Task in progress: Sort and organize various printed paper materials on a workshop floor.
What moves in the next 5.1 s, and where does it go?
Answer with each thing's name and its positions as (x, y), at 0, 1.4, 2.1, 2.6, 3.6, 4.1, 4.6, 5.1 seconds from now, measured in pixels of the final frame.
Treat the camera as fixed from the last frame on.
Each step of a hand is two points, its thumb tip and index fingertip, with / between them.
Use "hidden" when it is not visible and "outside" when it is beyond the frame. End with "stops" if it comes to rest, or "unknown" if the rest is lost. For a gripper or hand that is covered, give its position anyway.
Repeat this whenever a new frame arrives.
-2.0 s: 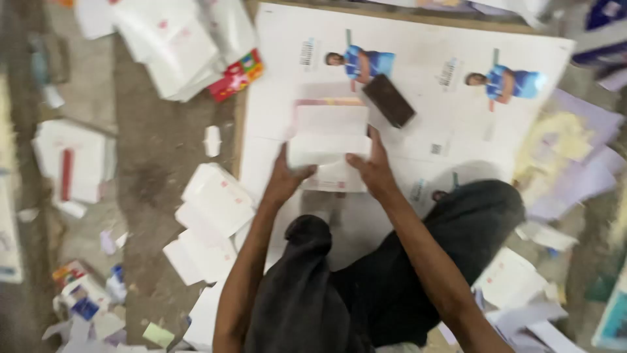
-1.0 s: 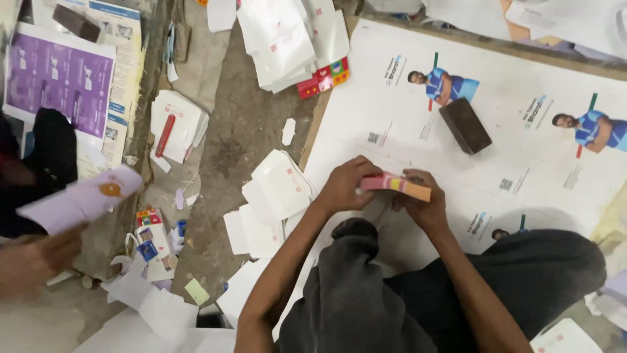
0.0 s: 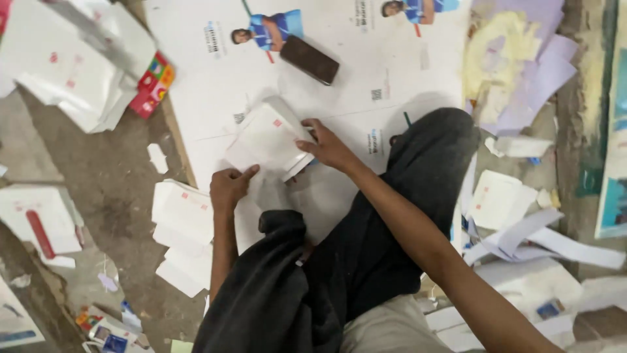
left hand: (257, 168)/(243, 187) (250, 135)/(242, 132) (247, 150)/(244, 138) (253, 139)/(244, 130) (249, 132)/(239, 117) (257, 135)/(246, 122) (264, 131)/(248, 118) (261, 128)/(245, 120)
right hand: (296, 143)/(304, 122) (296, 188)/(298, 179) (295, 186)/(294, 171) (295, 187)/(296, 172) (296, 186)/(298, 179) (296, 188)/(297, 175) (297, 186)/(300, 179) (298, 181)/(301, 176)

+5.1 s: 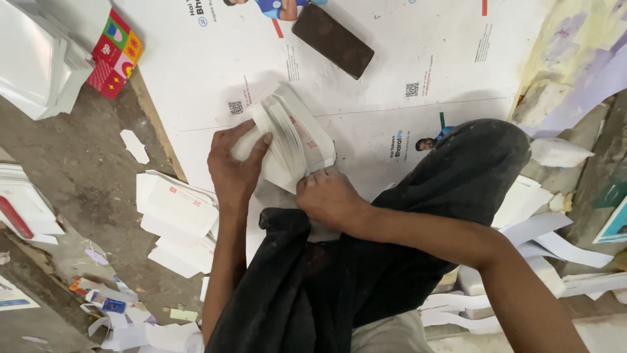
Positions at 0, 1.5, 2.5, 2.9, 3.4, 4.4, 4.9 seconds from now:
left hand: (270, 137)/(250, 123) (275, 136)/(248, 113) (276, 137)/(253, 121) (258, 149)/(251, 121) (273, 140)/(252, 125) (270, 136)/(250, 120) (260, 139)/(239, 110)
right hand: (311, 195)/(315, 188) (311, 199)/(314, 194) (310, 196)/(311, 186) (313, 190)/(315, 186) (313, 194)/(315, 189) (311, 196)/(314, 192) (300, 179)/(313, 182)

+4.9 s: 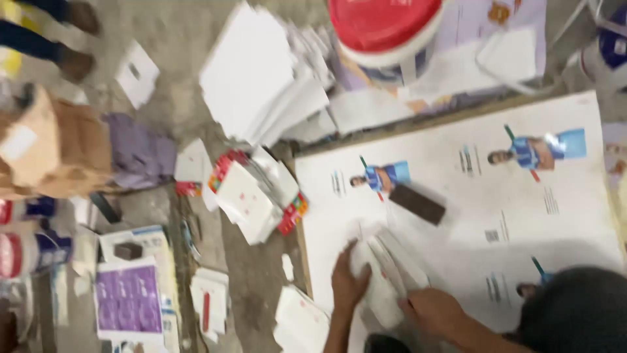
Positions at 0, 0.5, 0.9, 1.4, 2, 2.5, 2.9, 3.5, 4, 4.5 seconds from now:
stack of white printed envelope blanks: (387, 273) (390, 258) (387, 275) (391, 273) (390, 274) (390, 274) (390, 275) (396, 279) (391, 277) (391, 277)
left hand: (368, 267)/(355, 245) (371, 258)/(356, 248) (374, 266)/(361, 255) (368, 268)/(365, 256) (370, 267)/(361, 253) (373, 265)/(363, 254) (371, 268)/(362, 254) (380, 269)/(365, 255) (380, 269)/(363, 263) (381, 267)/(366, 261)

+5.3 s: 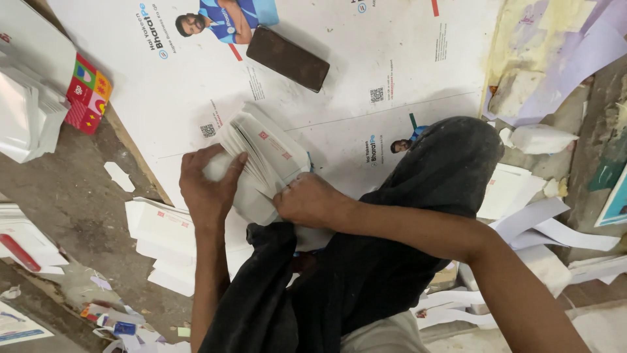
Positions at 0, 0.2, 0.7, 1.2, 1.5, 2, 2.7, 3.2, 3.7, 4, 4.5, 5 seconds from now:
stack of white printed envelope blanks: (260, 159) (260, 161) (264, 145) (258, 160) (258, 160) (258, 160) (258, 160) (251, 165) (251, 138) (240, 148) (254, 137) (228, 133)
small batch of white envelope blanks: hidden hidden (243, 170) (146, 207) (57, 196) (21, 247) (11, 237) stops
red utility knife: (19, 252) (19, 252) (19, 252) (19, 252) (19, 252) outside (19, 237) (7, 248) stops
left hand: (247, 156)/(221, 150) (242, 159)/(219, 148) (222, 210)/(178, 179) (103, 258)/(94, 244) (37, 262)/(9, 268) (4, 309)/outside (34, 242)/(10, 247) (156, 204)/(133, 188) (225, 174)/(214, 163) (219, 176)/(204, 159) (199, 137)/(189, 123) (208, 153)/(205, 148)
right hand: (290, 207)/(291, 201) (289, 207)/(293, 202) (267, 189)/(262, 164) (174, 205)/(178, 168) (45, 193)/(44, 174) outside outside (222, 167)/(218, 143) (274, 136)/(280, 107) (257, 150)/(259, 119) (277, 158)/(278, 162) (218, 189)/(226, 192)

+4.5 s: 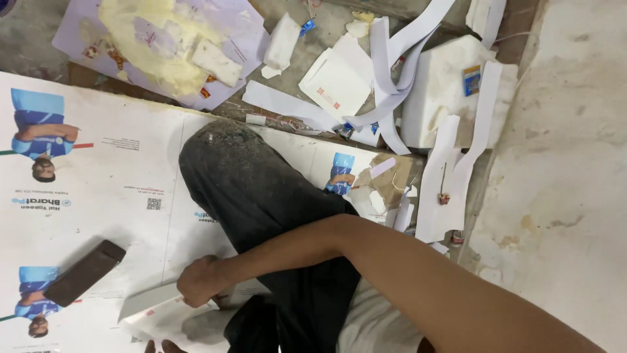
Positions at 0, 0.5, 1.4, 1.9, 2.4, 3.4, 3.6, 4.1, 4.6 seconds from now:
left hand: (165, 331)/(152, 332) (180, 332)/(180, 328) outside/(123, 348) outside/(121, 352) (140, 346)/(136, 340) (131, 342)/(114, 342) (135, 341)/(127, 339) (126, 342)/(115, 346) (131, 339)/(104, 347)
right hand: (190, 299)/(201, 293) outside/(202, 348) (212, 315)/(212, 309) (204, 319)/(193, 310) (206, 315)/(196, 307) (209, 316)/(204, 308) (208, 318)/(200, 310) (211, 317)/(206, 311) (211, 317)/(206, 309)

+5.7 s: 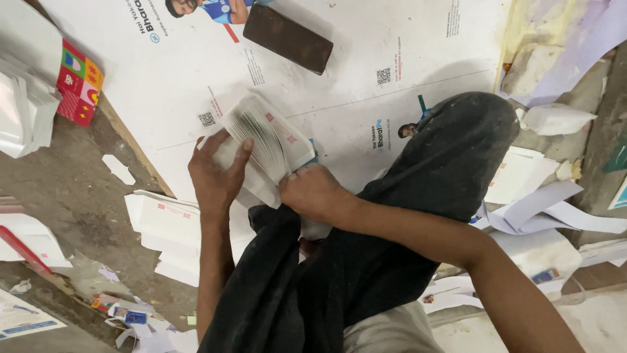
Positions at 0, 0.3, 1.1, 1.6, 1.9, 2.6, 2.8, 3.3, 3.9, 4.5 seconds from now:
left hand: (250, 140)/(233, 132) (248, 143)/(225, 119) (241, 141)/(228, 123) (248, 142)/(230, 127) (245, 144)/(230, 124) (245, 139)/(231, 126) (257, 141)/(231, 128) (254, 138)/(229, 123) (250, 140)/(223, 117) (241, 152)/(228, 118)
right hand: (293, 193)/(296, 189) (297, 192)/(299, 189) (295, 192)/(299, 189) (296, 193)/(298, 191) (297, 194)/(300, 190) (294, 191)/(295, 185) (295, 190)/(296, 186) (295, 191)/(298, 186) (294, 192)/(297, 189) (302, 154)/(321, 165)

